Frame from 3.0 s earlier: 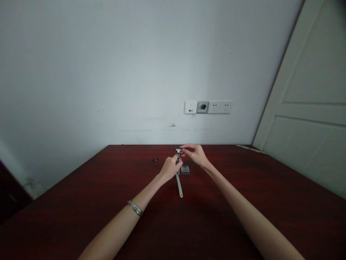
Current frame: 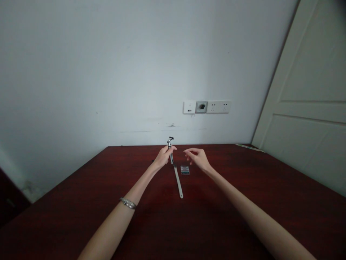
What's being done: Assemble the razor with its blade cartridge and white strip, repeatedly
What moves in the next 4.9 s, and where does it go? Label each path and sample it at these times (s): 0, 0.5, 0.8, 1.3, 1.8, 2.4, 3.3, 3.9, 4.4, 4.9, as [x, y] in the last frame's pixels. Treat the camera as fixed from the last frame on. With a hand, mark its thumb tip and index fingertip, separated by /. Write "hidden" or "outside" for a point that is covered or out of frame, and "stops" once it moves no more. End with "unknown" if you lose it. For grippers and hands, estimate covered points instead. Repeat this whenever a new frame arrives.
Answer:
silver and black razor: [171, 152] [173, 154] [175, 154] [177, 155] [176, 160] [169, 175] stops
left hand: [174, 148]/[177, 151] [176, 149]/[182, 152] [176, 148]/[182, 152] [176, 148]/[172, 156] [176, 154]/[173, 161] [170, 171]/[166, 173] [170, 173]/[167, 175] [159, 159]/[156, 162] [153, 161]/[152, 159] [154, 161]/[153, 162]
right hand: [186, 150]/[185, 151] [174, 163]/[174, 168] [174, 166]/[177, 171] [176, 164]/[181, 169] [175, 168]/[179, 171] [198, 151]/[200, 163] [187, 175]/[183, 160] [189, 165]/[189, 154] stops

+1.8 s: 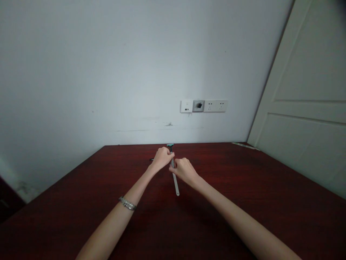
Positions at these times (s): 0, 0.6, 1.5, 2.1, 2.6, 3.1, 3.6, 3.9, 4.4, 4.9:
silver and black razor: [172, 158] [166, 174] stops
small blade cartridge with green stripe: [151, 160] [151, 160] [151, 160] [152, 160] [152, 160] [152, 160] [153, 154] [162, 151] [174, 159] [175, 159]
left hand: [173, 153]/[169, 160] [166, 169]/[163, 172] [167, 171]/[164, 173] [156, 158]/[153, 160] [150, 160]/[149, 158] [151, 159]/[151, 161] [152, 155]/[152, 157] [158, 152]/[158, 154] [169, 158]/[170, 161] [171, 159]/[172, 162]
right hand: [172, 167]/[175, 170] [194, 150]/[196, 161] [183, 173]/[180, 158] [186, 163]/[186, 153] [187, 164]/[185, 155] [188, 164]/[185, 155] [188, 164]/[185, 156] [189, 160]/[186, 157] [180, 159]/[177, 157] [180, 160]/[178, 160]

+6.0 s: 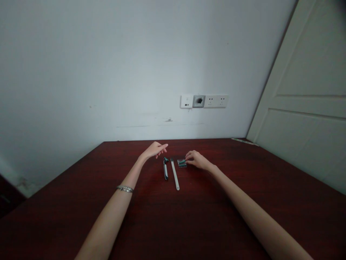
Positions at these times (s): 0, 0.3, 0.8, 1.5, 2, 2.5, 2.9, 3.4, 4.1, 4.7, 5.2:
silver and black razor: [165, 169] [165, 169] [165, 169] [165, 169] [165, 169] [164, 170] [167, 159] [181, 152] [231, 157] [234, 162] [231, 160]
left hand: [168, 145]/[166, 153] [168, 146]/[166, 153] [168, 146]/[166, 153] [165, 163]/[162, 165] [168, 165]/[162, 166] [165, 166]/[162, 167] [168, 155]/[165, 159] [182, 149]/[178, 153] [172, 152]/[169, 156] [170, 156]/[168, 159] [173, 163]/[170, 166]
right hand: [186, 162]/[185, 162] [185, 162]/[184, 163] [185, 161]/[183, 162] [186, 160]/[184, 161] [183, 174]/[182, 176] [181, 176]/[181, 180] [177, 166]/[182, 171] [180, 159]/[184, 162] [232, 162]/[236, 165] [234, 166]/[238, 169] [227, 166]/[231, 170]

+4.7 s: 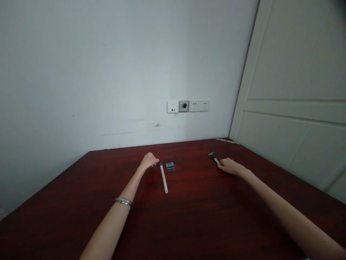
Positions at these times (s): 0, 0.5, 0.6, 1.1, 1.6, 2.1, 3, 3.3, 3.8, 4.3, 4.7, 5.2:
long white strip with dark tip: [164, 178] [164, 178] [164, 178] [164, 180] [163, 168] [171, 155] [226, 159] [227, 163] stops
clear blade cartridge case: [170, 166] [170, 166] [170, 166] [170, 166] [170, 166] [170, 166] [170, 166] [170, 166] [170, 166] [170, 166] [170, 167] [180, 166]
left hand: [159, 161]/[156, 164] [161, 168]/[158, 171] [164, 171]/[160, 173] [164, 178]/[162, 178] [164, 167]/[161, 170] [172, 157]/[170, 160] [174, 159]/[171, 161] [174, 159]/[172, 162] [171, 156]/[170, 160] [170, 172]/[167, 165] [170, 171]/[167, 167] [178, 170]/[176, 164]
right hand: [217, 165]/[221, 168] [210, 165]/[215, 169] [206, 168]/[210, 171] [185, 179]/[189, 181] [168, 177]/[175, 178] [170, 168]/[175, 171] [227, 165]/[232, 170] [230, 169]/[235, 174] [229, 167]/[234, 172] [216, 159]/[221, 164] [212, 161]/[216, 165] [207, 171]/[205, 164]

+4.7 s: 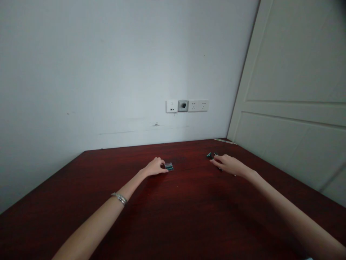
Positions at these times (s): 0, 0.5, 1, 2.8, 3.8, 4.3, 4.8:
clear blade cartridge case: [169, 167] [179, 166] [199, 173] [231, 161] stops
left hand: [169, 171]/[166, 167] [176, 170]/[175, 164] [197, 180]/[195, 171] [167, 160]/[169, 162] [145, 163]/[146, 162] stops
right hand: [211, 162]/[215, 165] [206, 172]/[204, 165] [203, 182]/[199, 171] unknown

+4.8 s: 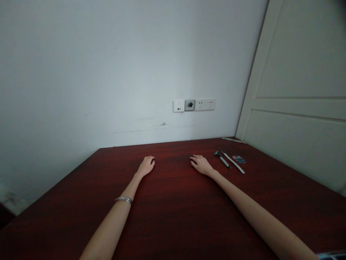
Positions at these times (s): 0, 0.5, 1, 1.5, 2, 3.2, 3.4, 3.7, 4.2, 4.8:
silver and black razor: [223, 160] [223, 159] [224, 157] [224, 155] [197, 148] [158, 165] [160, 166] [161, 168] [162, 167] [164, 167]
long white strip with dark tip: [234, 162] [234, 162] [234, 162] [234, 162] [234, 162] [231, 160] [231, 161] [232, 161] [220, 161] [179, 169]
left hand: [154, 161]/[155, 159] [154, 160]/[155, 158] [155, 155]/[158, 155] [171, 151]/[172, 152] [193, 147]/[192, 151] [159, 164]/[157, 167] [161, 165]/[159, 169] [162, 166]/[160, 170] [164, 165]/[161, 169] [165, 166]/[162, 167]
right hand: [191, 162]/[190, 158] [213, 153]/[216, 152] [222, 161]/[227, 160] [222, 158]/[225, 158] [197, 152]/[201, 151] [229, 161]/[234, 163] [230, 161]/[234, 162] [230, 161]/[233, 162] [218, 162]/[219, 162] [179, 171]/[179, 170]

